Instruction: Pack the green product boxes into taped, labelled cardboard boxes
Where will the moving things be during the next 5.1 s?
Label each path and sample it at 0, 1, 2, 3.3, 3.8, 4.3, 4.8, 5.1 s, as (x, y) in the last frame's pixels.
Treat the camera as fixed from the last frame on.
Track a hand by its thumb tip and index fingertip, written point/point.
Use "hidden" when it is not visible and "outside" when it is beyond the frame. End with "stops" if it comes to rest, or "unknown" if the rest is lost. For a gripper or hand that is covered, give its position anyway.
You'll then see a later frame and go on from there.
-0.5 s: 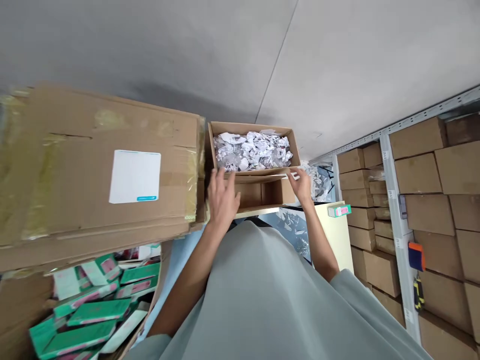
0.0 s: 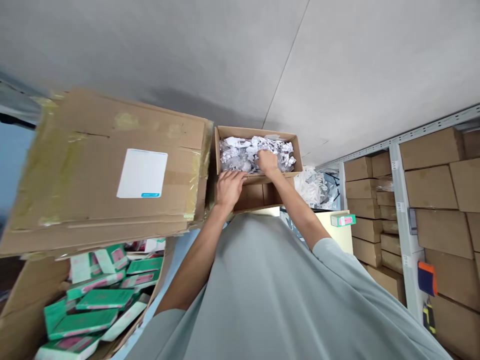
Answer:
crumpled white paper wad: hidden (272, 170) (270, 170) (257, 197) stops
crumpled white paper wad: hidden hidden hidden (233, 136) (258, 189) (253, 205) (246, 199) (244, 197)
left hand: (246, 179)/(249, 176) (245, 178)/(248, 177) (245, 178)/(249, 176) (244, 177)/(248, 176) (263, 192)/(258, 186) (259, 203)/(254, 201) (251, 198)/(244, 196) (244, 198)/(242, 195)
right hand: (258, 159)/(261, 157) (270, 170)/(267, 166) (271, 171)/(272, 169) (235, 139)/(241, 142) (259, 200)/(257, 199) (257, 209)/(249, 194) (250, 199)/(244, 197) (247, 201)/(242, 195)

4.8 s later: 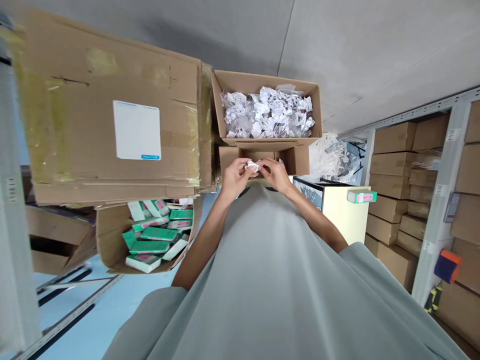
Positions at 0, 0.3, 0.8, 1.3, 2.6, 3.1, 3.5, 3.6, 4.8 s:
small cardboard shipping box: (264, 162) (264, 162) (266, 163) (271, 177) (352, 245) (352, 241) stops
green and pink product box: (362, 197) (362, 197) (362, 197) (362, 197) (362, 197) (362, 197) (362, 197) (366, 199) (348, 239)
crumpled white paper wad: (281, 162) (281, 162) (281, 162) (283, 176) (356, 257) (356, 251) (356, 251) (356, 251) hidden
crumpled white paper wad: (267, 165) (267, 165) (267, 165) (270, 175) (349, 243) (351, 239) (351, 239) (351, 239) hidden
crumpled white paper wad: (253, 167) (252, 164) (251, 162) (255, 169) (350, 236) (352, 233) (352, 233) (352, 233) hidden
left hand: (257, 166)/(251, 163) (252, 165)/(250, 161) (238, 175)/(227, 159) (247, 184)/(238, 158) (345, 227)/(348, 215) (357, 208)/(358, 194) (358, 209)/(358, 195) (363, 209)/(361, 197) (344, 234)/(349, 232)
right hand: (258, 167)/(252, 165) (256, 168)/(250, 161) (303, 168)/(309, 164) (301, 191)/(308, 185) (355, 277)/(352, 272) (377, 281)/(371, 277) (381, 278)/(375, 273) (383, 277)/(377, 273) (355, 252)/(353, 248)

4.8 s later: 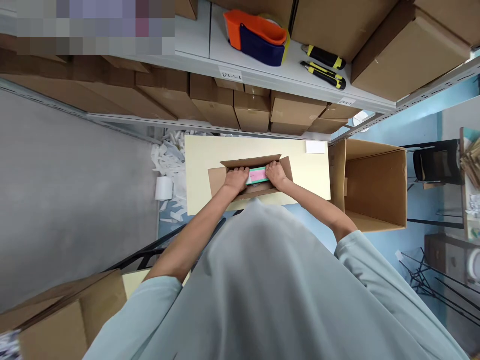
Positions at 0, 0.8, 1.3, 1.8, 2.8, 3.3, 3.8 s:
small cardboard shipping box: (253, 177) (251, 178) (253, 177) (255, 184) (119, 359) outside outside
green and pink product box: (257, 175) (252, 176) (255, 176) (256, 179) (136, 323) (114, 354) (129, 334)
left hand: (247, 186)/(249, 173) (243, 196)/(214, 181) (230, 193)/(224, 186) (237, 206)/(228, 192) outside outside outside
right hand: (272, 170)/(269, 170) (272, 197)/(271, 179) (271, 188)/(273, 179) (281, 190)/(279, 181) (130, 330)/(115, 325) outside outside

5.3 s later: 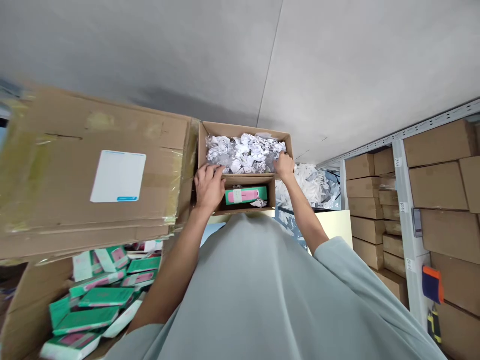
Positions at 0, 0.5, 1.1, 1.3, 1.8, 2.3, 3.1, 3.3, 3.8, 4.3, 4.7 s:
small cardboard shipping box: (244, 195) (244, 195) (234, 199) (236, 200) (238, 203) (290, 227) (367, 281) (367, 279) (369, 276) (367, 275) (362, 275)
green and pink product box: (246, 195) (246, 195) (246, 195) (246, 195) (246, 197) (282, 217) (345, 265) (348, 265) (348, 265) hidden hidden
crumpled white paper wad: (259, 203) (259, 203) (259, 203) (259, 203) (259, 206) (288, 232) (345, 279) (347, 277) hidden hidden hidden
crumpled white paper wad: hidden hidden (254, 187) (244, 193) (238, 205) (275, 220) (344, 261) (343, 261) hidden hidden hidden
left hand: (223, 181)/(227, 168) (224, 183)/(228, 167) (224, 183)/(228, 167) (222, 188)/(222, 168) (213, 211)/(212, 213) (255, 218)/(253, 225) (342, 252)/(341, 246) (340, 260)/(342, 252) (344, 256)/(353, 243) (347, 252)/(344, 251) (343, 250)/(342, 249)
right hand: (278, 160)/(282, 154) (273, 157)/(278, 152) (261, 185)/(256, 182) (253, 193)/(249, 190) (272, 206)/(274, 208) (307, 245)/(299, 250) (350, 293)/(345, 288) (343, 287)/(345, 283) (347, 286)/(355, 287) (352, 287)/(350, 283) (349, 287)/(347, 284)

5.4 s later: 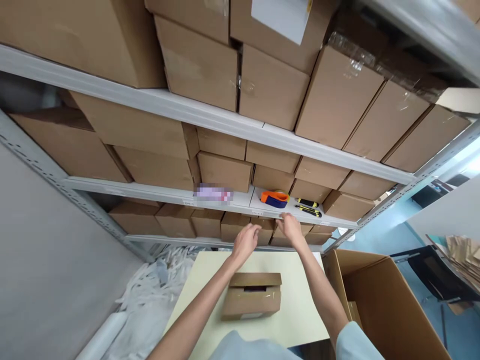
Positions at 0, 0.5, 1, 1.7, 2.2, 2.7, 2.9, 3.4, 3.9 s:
orange and blue tape dispenser: (275, 199) (273, 198) (271, 255) (260, 284) (263, 292) (254, 305) (249, 320) (264, 313) (267, 283)
left hand: (254, 234)/(262, 230) (265, 217)/(272, 211) (260, 276)/(262, 270) (240, 289)/(247, 274) (233, 301)/(246, 299) (228, 309)/(231, 317) (226, 318)/(228, 324) (226, 303)/(223, 308) (234, 286)/(228, 292)
right hand: (278, 222)/(278, 219) (277, 206)/(278, 199) (265, 268)/(266, 258) (261, 312)/(266, 295) (274, 310)/(269, 300) (266, 327)/(264, 316) (258, 351)/(263, 334) (269, 327)/(278, 320) (264, 287)/(279, 286)

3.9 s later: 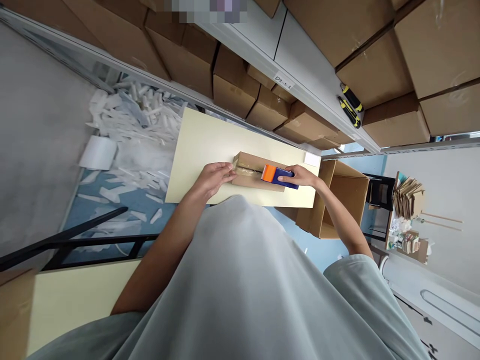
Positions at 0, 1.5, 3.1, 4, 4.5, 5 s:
orange and blue tape dispenser: (280, 176) (272, 179) hidden (315, 60) (313, 72) (313, 72)
left hand: (239, 164)/(231, 167) (242, 167)/(238, 170) (235, 166)/(231, 165) (308, 102)/(318, 81) (231, 165)/(222, 152) (258, 171)/(237, 161)
right hand: (277, 179)/(287, 181) (263, 184)/(277, 182) unknown

